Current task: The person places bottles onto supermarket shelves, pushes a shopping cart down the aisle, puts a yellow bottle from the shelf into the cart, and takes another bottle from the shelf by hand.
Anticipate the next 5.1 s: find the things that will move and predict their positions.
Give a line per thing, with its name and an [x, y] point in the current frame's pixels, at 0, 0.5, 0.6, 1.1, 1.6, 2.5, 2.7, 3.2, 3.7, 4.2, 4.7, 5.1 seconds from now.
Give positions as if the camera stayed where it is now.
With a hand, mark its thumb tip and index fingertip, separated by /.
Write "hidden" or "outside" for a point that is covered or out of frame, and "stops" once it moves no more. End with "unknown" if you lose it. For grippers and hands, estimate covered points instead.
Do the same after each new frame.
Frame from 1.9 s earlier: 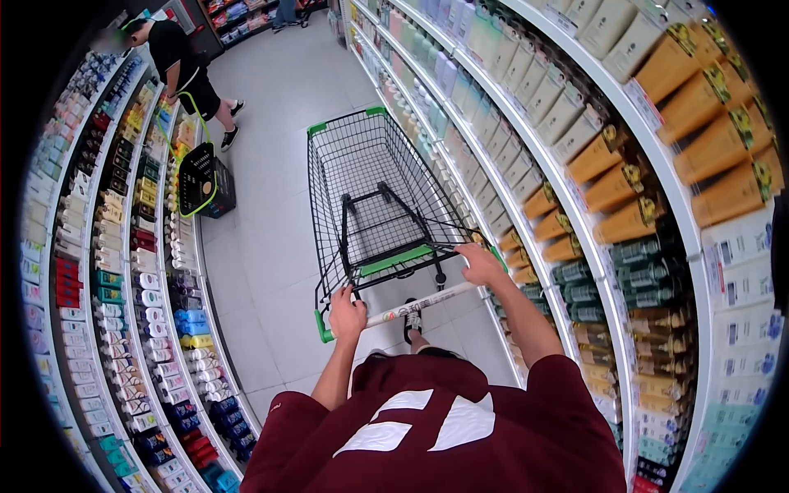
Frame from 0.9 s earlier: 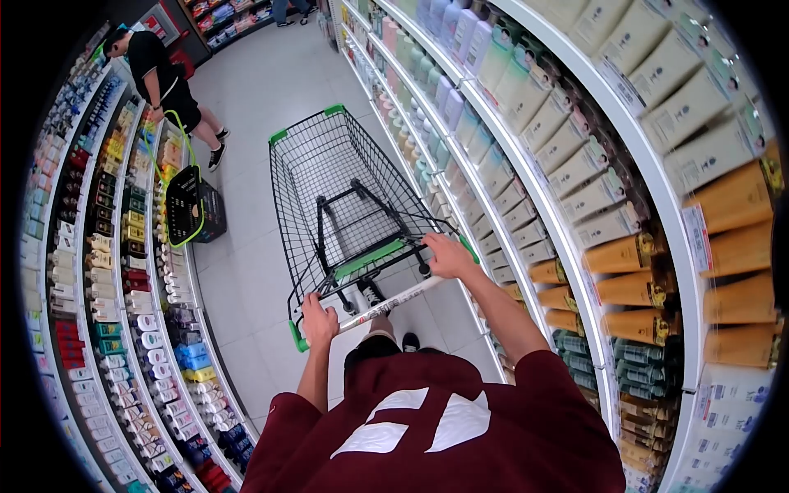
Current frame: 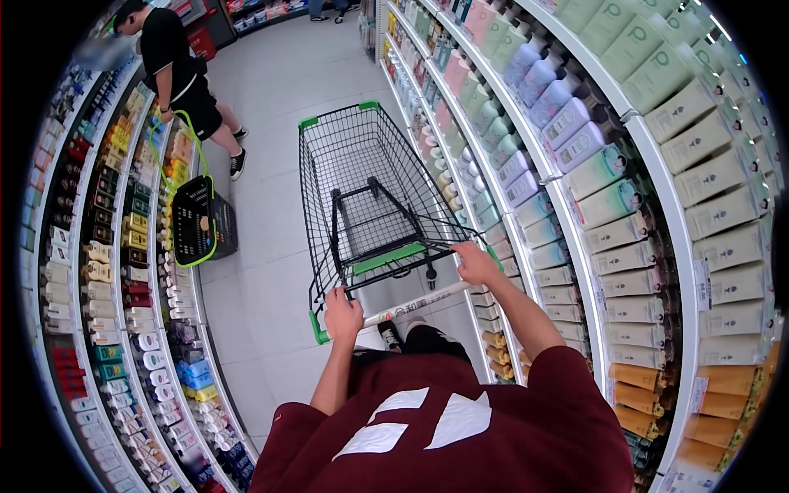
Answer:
black wire shopping cart with green trim: [372, 207] [363, 156] [360, 145] [359, 105] [352, 84] [327, 61] [325, 57] [324, 46] [326, 38] [325, 32] [317, 28] [309, 26]
left hand: [351, 301]/[343, 288] [337, 240]/[330, 229] [333, 229]/[326, 218] [320, 183]/[316, 176] [309, 148]/[306, 142] [292, 108]/[290, 104] [290, 100]/[289, 97] [289, 85]/[288, 83] [288, 72]/[288, 69] [282, 62]/[283, 60] [274, 54]/[275, 51] [266, 49]/[269, 47]
right hand: [463, 266]/[454, 249] [445, 202]/[437, 190] [441, 190]/[432, 178] [423, 141]/[413, 129] [404, 113]/[396, 102] [378, 85]/[372, 80] [374, 80]/[370, 76] [367, 63]/[364, 57] [361, 59]/[359, 55] [349, 52]/[349, 48] [330, 48]/[334, 44] [314, 46]/[319, 42]

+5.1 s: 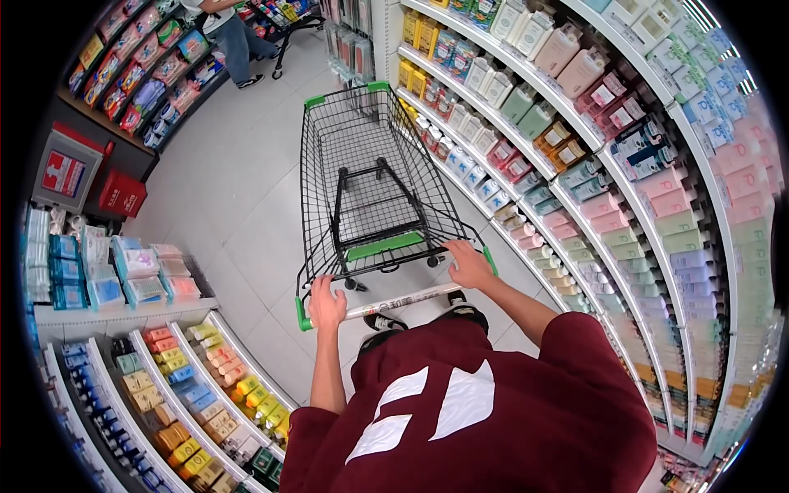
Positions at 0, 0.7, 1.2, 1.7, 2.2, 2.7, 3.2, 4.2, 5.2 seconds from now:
black wire shopping cart with green trim: [375, 195] [346, 184] [342, 164] [340, 150] [326, 151] [314, 159] [311, 173] [328, 193] [362, 191]
left hand: [337, 292]/[332, 279] [298, 264]/[297, 250] [288, 249]/[287, 235] [278, 230]/[280, 217] [265, 223]/[268, 209] [249, 219]/[254, 206] [243, 219]/[250, 207] [259, 209]/[271, 199] [288, 189]/[301, 183]
right hand: [453, 266]/[446, 245] [413, 264]/[412, 241] [400, 255]/[401, 234] [389, 243]/[390, 223] [371, 253]/[371, 232] [331, 270]/[338, 248] [305, 292]/[316, 273] [296, 308]/[311, 296] [305, 296]/[325, 287]

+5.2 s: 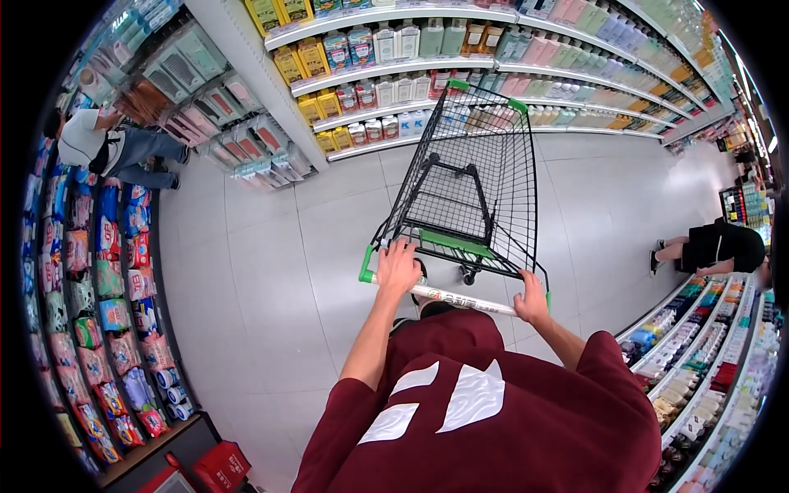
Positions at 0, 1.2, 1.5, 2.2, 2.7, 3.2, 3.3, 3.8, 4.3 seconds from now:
black wire shopping cart with green trim: [466, 191] [510, 121] [509, 116] [456, 61] [399, 30] [382, 21] [382, 21] [394, 33] [390, 40]
left hand: [412, 261]/[412, 246] [423, 191]/[429, 178] [423, 180]/[429, 168] [415, 136]/[424, 130] [398, 121]/[405, 118] [389, 111]/[396, 110] [390, 109]/[398, 107] [335, 35]/[342, 32] outside
right hand: [520, 294]/[522, 273] [513, 260]/[524, 239] [508, 256]/[518, 238] [480, 226]/[496, 209] [459, 218]/[473, 202] [437, 199]/[456, 187] [438, 199]/[456, 187] [443, 203]/[458, 187] [434, 208]/[450, 194]

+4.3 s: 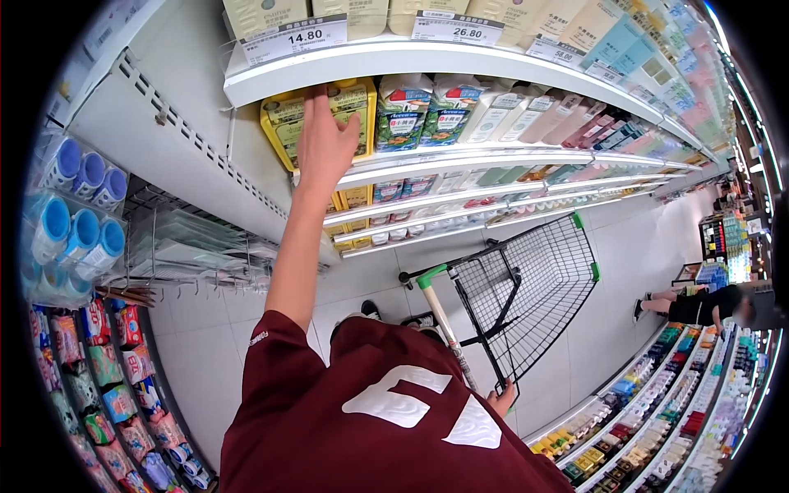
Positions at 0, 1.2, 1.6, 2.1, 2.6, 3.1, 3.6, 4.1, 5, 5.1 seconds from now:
yellow pump bottle: [353, 116] [362, 135] [362, 204] [425, 305] [429, 315] [425, 315] [426, 315] [426, 316] [424, 320] [421, 321]
left hand: [356, 116]/[329, 91] [366, 160]/[347, 123] [364, 237]/[329, 182] [423, 292]/[412, 246] [422, 290]/[418, 255] [418, 289]/[414, 253] [418, 289]/[415, 253] [416, 290]/[412, 255] [413, 287]/[417, 261] [415, 284]/[418, 266]
right hand: [495, 393]/[507, 379] [484, 395]/[499, 383] [501, 376]/[508, 368] [466, 361]/[434, 308] [454, 340]/[427, 313] [450, 338]/[425, 311] unknown

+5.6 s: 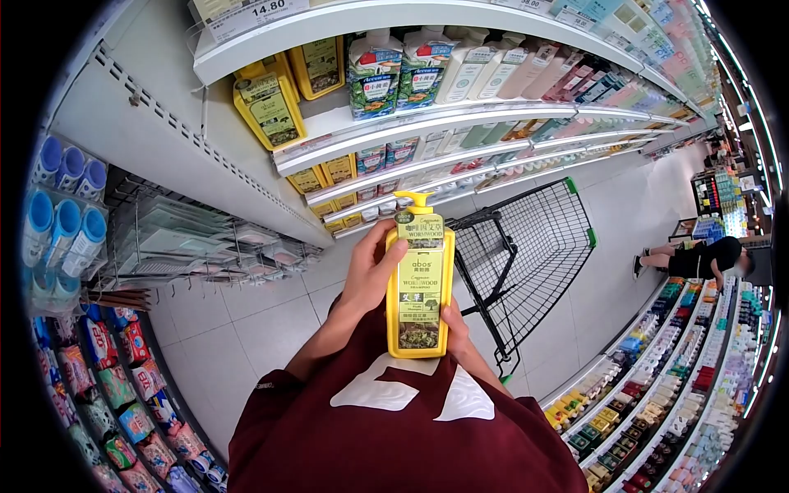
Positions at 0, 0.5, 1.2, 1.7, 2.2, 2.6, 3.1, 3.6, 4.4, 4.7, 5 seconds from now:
yellow pump bottle: [419, 285] [420, 286] [443, 252] [410, 261] [415, 269] [416, 270] [415, 271] [414, 271] [413, 274] [411, 265] [415, 260]
left hand: [392, 235]/[405, 225] [393, 239]/[404, 224] [423, 275]/[410, 226] [358, 256]/[420, 254] [368, 270]/[424, 266] [366, 273]/[424, 267] [367, 272]/[423, 266] [365, 274]/[421, 270] [365, 278]/[420, 274] [384, 284]/[420, 255] [418, 283]/[399, 228]
right hand: [443, 307]/[420, 277] [446, 306]/[420, 279] [448, 294]/[451, 250] [439, 304]/[450, 269] [438, 310]/[454, 269] [438, 311]/[455, 268] [438, 312]/[456, 268] [436, 312]/[457, 267] [435, 313]/[457, 266] [423, 316]/[446, 256] [409, 333]/[425, 262]

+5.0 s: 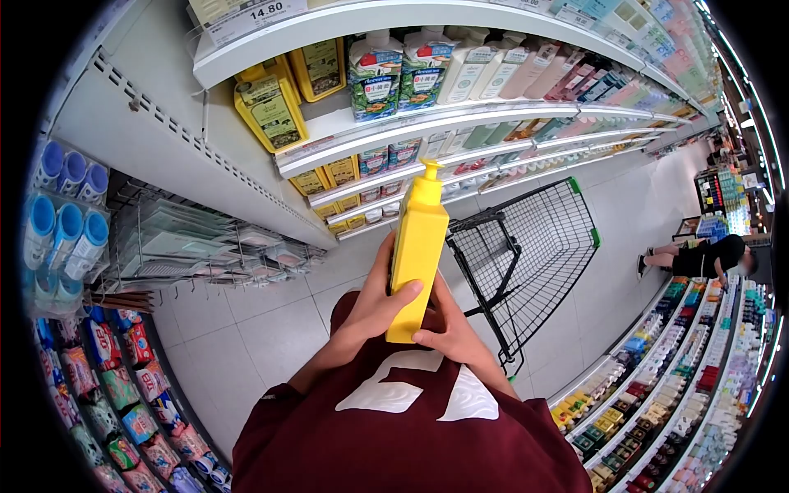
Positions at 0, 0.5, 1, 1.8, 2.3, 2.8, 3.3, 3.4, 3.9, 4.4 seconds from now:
yellow pump bottle: [417, 261] [435, 260] [452, 259] [530, 265] [546, 275] [510, 253] [500, 230] [498, 229] [489, 225] [504, 217]
left hand: [420, 284]/[401, 230] [430, 290]/[405, 227] [418, 266]/[413, 232] [508, 274]/[513, 261] [491, 218]/[488, 200] [483, 213]/[480, 212] stops
right hand: [411, 334]/[427, 264] [411, 332]/[422, 275] [434, 320]/[435, 274] [526, 283]/[504, 270] [542, 290]/[528, 285] [506, 265]/[494, 262] [497, 233]/[490, 240] [493, 231]/[488, 240] [473, 240]/[472, 247] [473, 268]/[469, 271]

